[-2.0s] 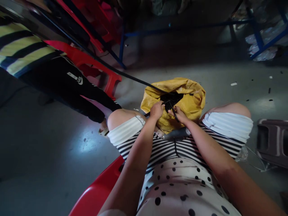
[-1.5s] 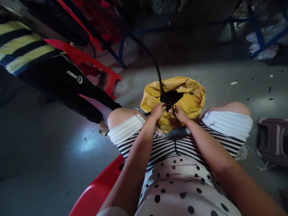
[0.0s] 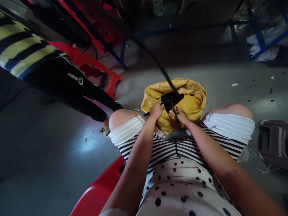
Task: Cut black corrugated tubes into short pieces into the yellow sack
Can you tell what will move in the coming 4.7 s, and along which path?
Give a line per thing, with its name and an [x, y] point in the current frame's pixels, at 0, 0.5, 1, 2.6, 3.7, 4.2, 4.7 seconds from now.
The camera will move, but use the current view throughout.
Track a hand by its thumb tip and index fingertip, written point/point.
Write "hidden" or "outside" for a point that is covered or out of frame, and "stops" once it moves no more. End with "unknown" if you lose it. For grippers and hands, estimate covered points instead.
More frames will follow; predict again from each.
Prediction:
left hand: [163, 105]/[163, 103] [165, 109]/[167, 107] [165, 110]/[167, 108] [167, 110]/[168, 108] [166, 109]/[167, 107] [164, 112]/[163, 110] [163, 108]/[163, 107]

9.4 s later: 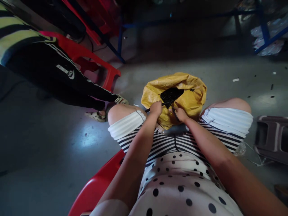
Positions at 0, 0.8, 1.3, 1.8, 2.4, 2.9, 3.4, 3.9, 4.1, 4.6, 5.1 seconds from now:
black-handled scissors: [172, 110] [172, 110] [173, 109] [173, 110] [173, 110] [173, 109] [173, 109] [174, 108] [176, 104] [175, 106] [174, 106]
left hand: [161, 106]/[161, 105] [161, 105]/[162, 104] [163, 107]/[164, 106] [163, 104]/[163, 103] [165, 104]/[164, 102] [167, 104]/[167, 102] [166, 104]/[167, 103] [167, 105]/[168, 104] [171, 108]/[172, 106] [163, 100]/[163, 97] [164, 102]/[165, 98]

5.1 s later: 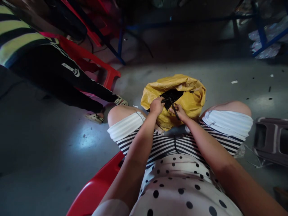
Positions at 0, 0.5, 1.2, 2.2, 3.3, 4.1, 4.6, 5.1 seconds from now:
bunch of black corrugated tubes: [157, 105] [158, 106] [158, 107] [159, 107] [158, 106] [157, 98] [157, 102] [162, 102]
left hand: [164, 103]/[165, 100] [164, 105]/[166, 101] [164, 108]/[166, 105] [166, 107]/[167, 104] [164, 106]/[164, 103] [158, 101]/[157, 98] [158, 102]/[158, 101] [165, 103]/[165, 99]

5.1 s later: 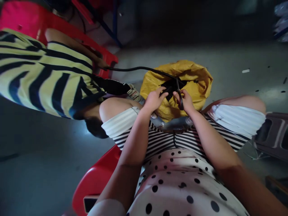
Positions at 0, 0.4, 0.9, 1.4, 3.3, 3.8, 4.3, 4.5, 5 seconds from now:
black-handled scissors: [179, 99] [178, 98] [177, 100] [176, 101] [157, 92] [159, 94] [156, 95] [162, 95] [176, 92]
bunch of black corrugated tubes: [163, 92] [164, 90] [163, 90] [164, 93] [150, 88] [148, 95] [147, 86] [153, 84] [166, 83]
left hand: [166, 93]/[166, 89] [166, 90]/[166, 88] [166, 91]/[166, 88] [168, 94]/[169, 91] [158, 86]/[156, 90] [154, 97]/[158, 91] [154, 85]/[153, 89] [160, 84]/[160, 87] [181, 80]/[175, 82]

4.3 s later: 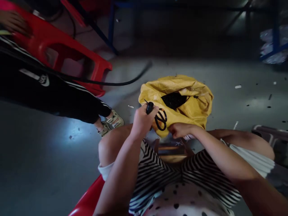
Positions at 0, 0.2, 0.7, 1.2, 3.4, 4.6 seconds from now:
black-handled scissors: [160, 118] [166, 119] [182, 118] hidden [181, 119] [181, 120]
bunch of black corrugated tubes: [149, 108] [157, 107] [174, 110] [179, 108] [165, 111] [165, 112]
left hand: [157, 107]/[156, 110] [165, 107]/[164, 109] [191, 110]/[182, 109] [181, 111]/[181, 106] [165, 114]/[164, 113] [167, 115]/[167, 112]
right hand: [170, 137]/[172, 135] [182, 112]/[182, 105] [176, 120]/[180, 113] unknown

